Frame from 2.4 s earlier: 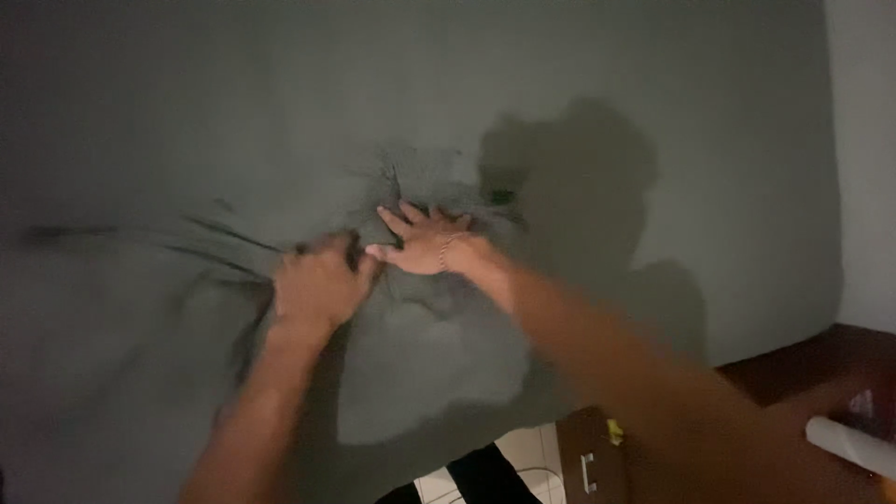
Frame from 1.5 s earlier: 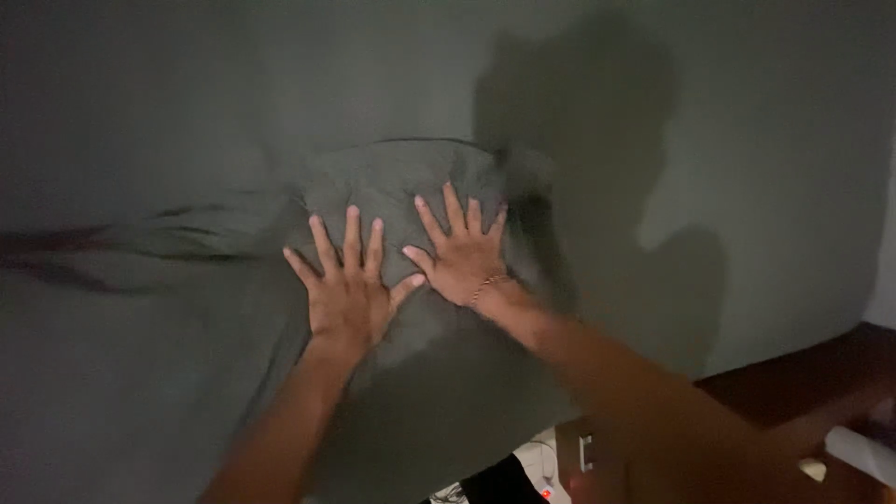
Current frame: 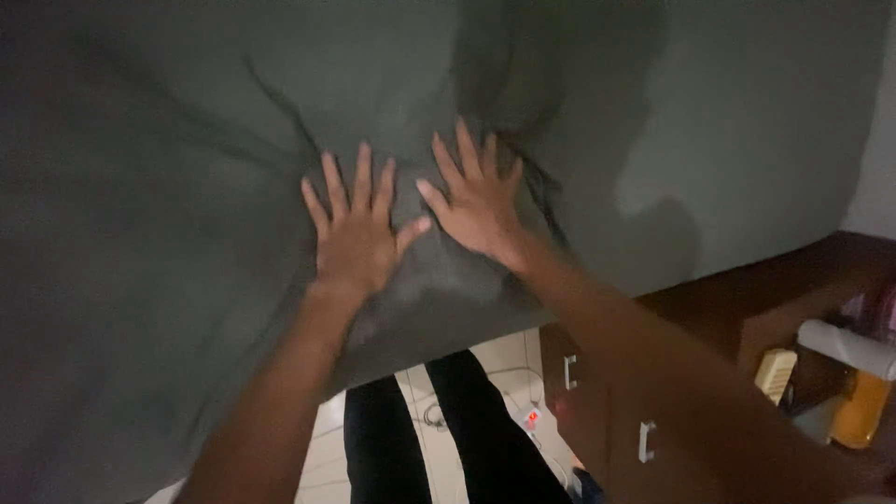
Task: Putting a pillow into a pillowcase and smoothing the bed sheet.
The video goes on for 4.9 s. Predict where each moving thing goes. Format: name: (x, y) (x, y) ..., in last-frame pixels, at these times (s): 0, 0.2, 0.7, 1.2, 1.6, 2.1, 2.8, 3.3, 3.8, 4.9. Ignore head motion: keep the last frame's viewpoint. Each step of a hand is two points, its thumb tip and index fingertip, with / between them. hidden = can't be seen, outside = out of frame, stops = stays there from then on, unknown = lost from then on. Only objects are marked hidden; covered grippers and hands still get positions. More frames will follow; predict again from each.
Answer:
pillow in gray-green pillowcase: (343, 196) (313, 190) (323, 182) (326, 173) (335, 179) (369, 170) (323, 202) (345, 185) (320, 208) (320, 206)
left hand: (429, 225)/(389, 164) (429, 311)/(403, 272) (459, 314)/(432, 270) (484, 326)/(461, 284) (311, 283)/(275, 250) (345, 242)/(303, 201) (285, 223)/(222, 175) (308, 198)/(224, 146) (260, 205)/(161, 167) (356, 170)/(270, 132)
right hand: (428, 186)/(447, 138) (459, 304)/(471, 261) (428, 294)/(437, 247) (463, 299)/(470, 254) (295, 279)/(274, 222) (321, 230)/(318, 170) (231, 168)/(212, 91) (225, 134)/(219, 61) (183, 152)/(150, 69) (271, 100)/(275, 48)

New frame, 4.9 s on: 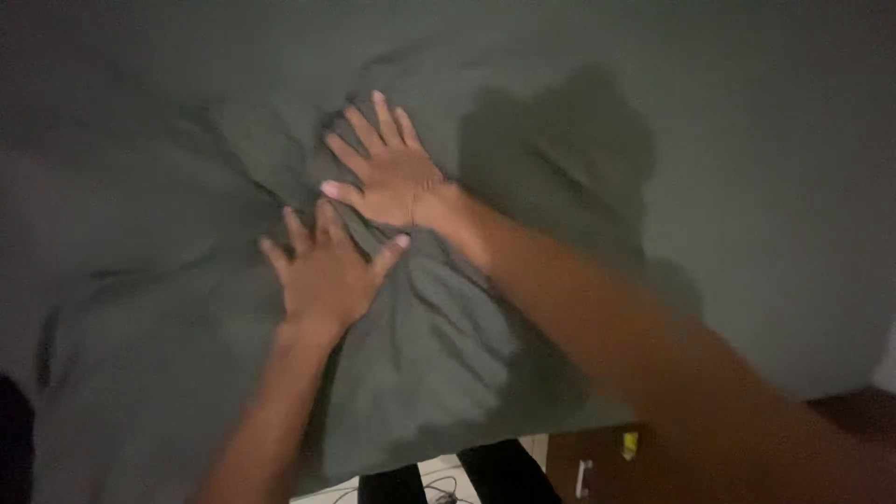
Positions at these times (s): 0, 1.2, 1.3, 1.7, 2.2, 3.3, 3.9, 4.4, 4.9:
pillow in gray-green pillowcase: (364, 273) (349, 311) (349, 291) (357, 277) (355, 263) (348, 250) (355, 232) (365, 241) (351, 245)
left hand: (402, 244)/(325, 207) (449, 251)/(407, 198) (455, 233)/(403, 176) (467, 354)/(430, 304) (440, 346)/(419, 306) (480, 353)/(446, 302) (332, 303)/(300, 267) (368, 263)/(320, 214) (353, 280)/(326, 244)
right hand: (333, 183)/(336, 137) (412, 202)/(428, 148) (413, 182)/(423, 129) (456, 295)/(470, 248) (433, 297)/(448, 251) (458, 310)/(475, 270) (331, 268)/(326, 218) (347, 229)/(358, 175) (360, 255)/(366, 196)

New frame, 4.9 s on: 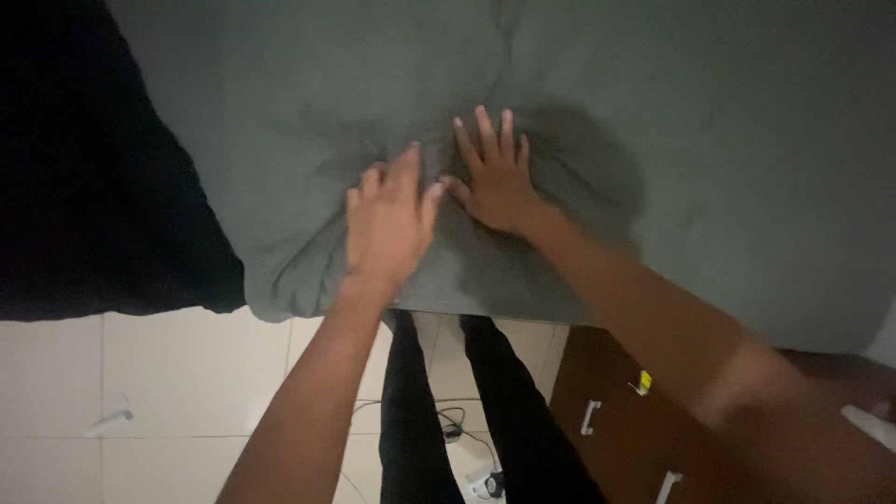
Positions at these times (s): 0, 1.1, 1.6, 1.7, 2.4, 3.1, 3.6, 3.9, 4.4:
pillow in gray-green pillowcase: (441, 168) (423, 193) (448, 187) (470, 191) (472, 213) (462, 181) (450, 162) (443, 197) (419, 221)
left hand: (446, 200)/(418, 162) (280, 337)/(277, 336) (221, 276)/(237, 297) (199, 248)/(218, 267) (254, 142)/(252, 154) (307, 210)/(300, 226) (348, 209)/(340, 214) (396, 234)/(396, 231) (382, 250)/(377, 239)
right hand: (444, 182)/(461, 124) (618, 292)/(603, 288) (723, 256)/(708, 253) (825, 246)/(821, 264) (831, 62)/(809, 64) (629, 242)/(633, 243) (467, 167)/(459, 155) (379, 133)/(360, 109) (417, 119)/(389, 104)

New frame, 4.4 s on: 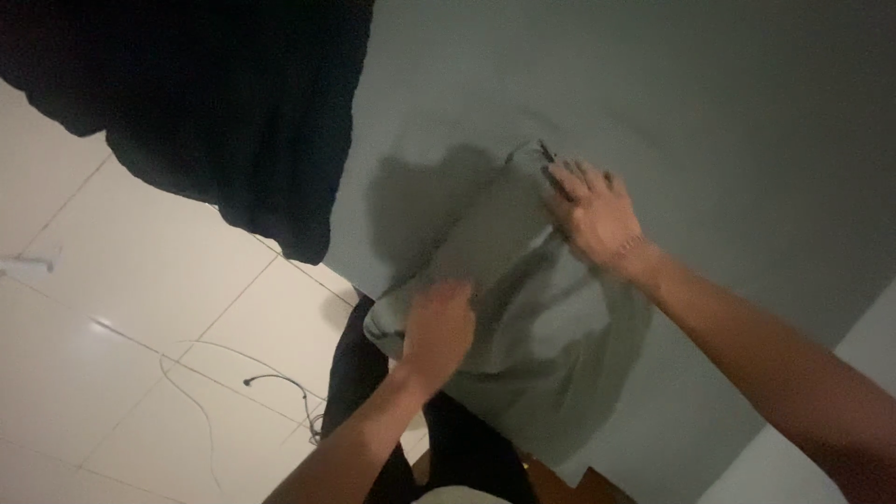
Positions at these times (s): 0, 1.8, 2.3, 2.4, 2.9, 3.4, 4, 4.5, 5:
pillow in gray-green pillowcase: (518, 308) (526, 284) (515, 278) (513, 277) (503, 273) (529, 311) (529, 311) (539, 288) (555, 299)
white lint roller: outside outside outside outside outside outside (618, 367) (522, 293) (645, 335)
left hand: (466, 309)/(462, 295) (425, 253)/(395, 252) unknown
right hand: (563, 225)/(544, 196) (638, 417)/(631, 417) (645, 492)/(650, 487) outside outside outside (636, 410)/(632, 407) (526, 347)/(523, 346) (617, 370)/(609, 373)

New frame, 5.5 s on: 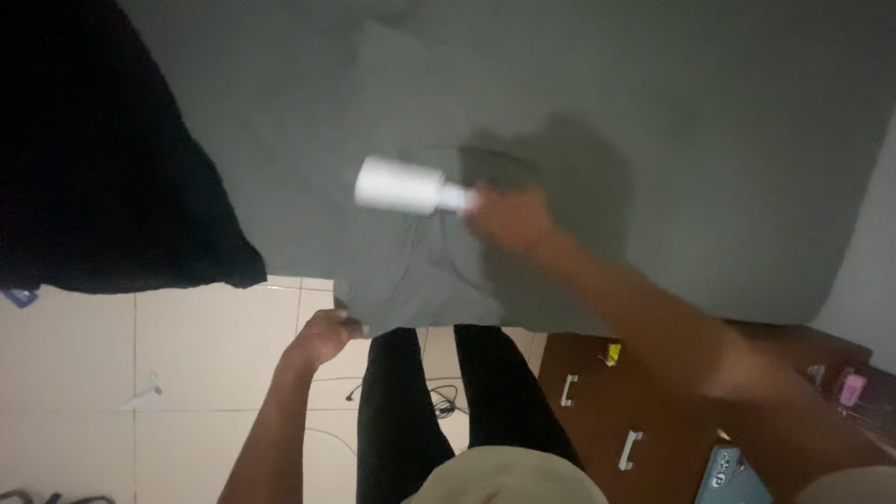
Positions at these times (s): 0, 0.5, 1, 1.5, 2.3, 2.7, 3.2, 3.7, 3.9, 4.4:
pillow in gray-green pillowcase: (490, 196) (486, 187) (492, 193) (462, 200) (449, 207) (472, 241) (504, 220) (498, 80) (496, 67) (478, 128)
white lint roller: (410, 189) (384, 304) (516, 239) (648, 254) (699, 97) (686, 86) (735, 102) outside outside (741, 174)
left hand: (368, 327)/(343, 311) (333, 326)/(335, 324) (350, 253)/(343, 260) (323, 240)/(299, 254) (244, 147)/(248, 146) (242, 134)/(245, 129) (294, 95)/(299, 124) unknown
right hand: (468, 215)/(487, 205) (444, 324)/(453, 321) (509, 316)/(519, 309) (483, 311)/(491, 304) (660, 151)/(653, 179) (659, 125)/(653, 145) (699, 146)/(697, 158) outside (790, 205)/(764, 208) (684, 231)/(687, 230)

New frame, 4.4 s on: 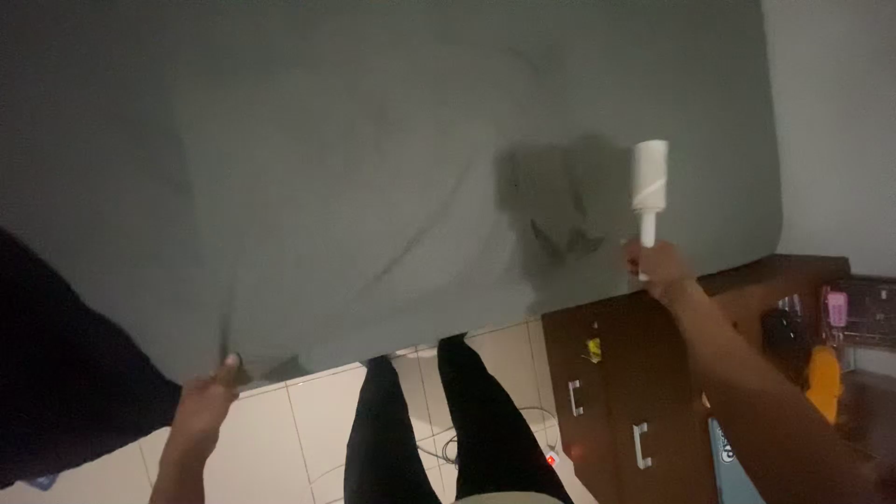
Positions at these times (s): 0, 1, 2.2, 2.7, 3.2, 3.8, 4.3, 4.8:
pillow in gray-green pillowcase: (392, 203) (385, 203) (371, 188) (383, 164) (383, 164) (422, 185) (432, 179) (446, 190)
white lint roller: (650, 189) (618, 171) outside (555, 67) (445, 157) (363, 255) (495, 207) (430, 75)
left hand: (231, 351)/(229, 364) (177, 308)/(184, 327) (58, 141)/(55, 162) (337, 220)/(302, 181) (276, 236)/(224, 230) (273, 319)/(281, 347) (308, 337)/(304, 345) (302, 347)/(303, 345)
right hand: (615, 249)/(618, 246) (598, 224)/(600, 232) (608, 58)/(612, 70) (556, 129)/(567, 143) (498, 225)/(499, 225) (433, 304)/(438, 283) (497, 289)/(496, 271) (450, 143)/(453, 119)

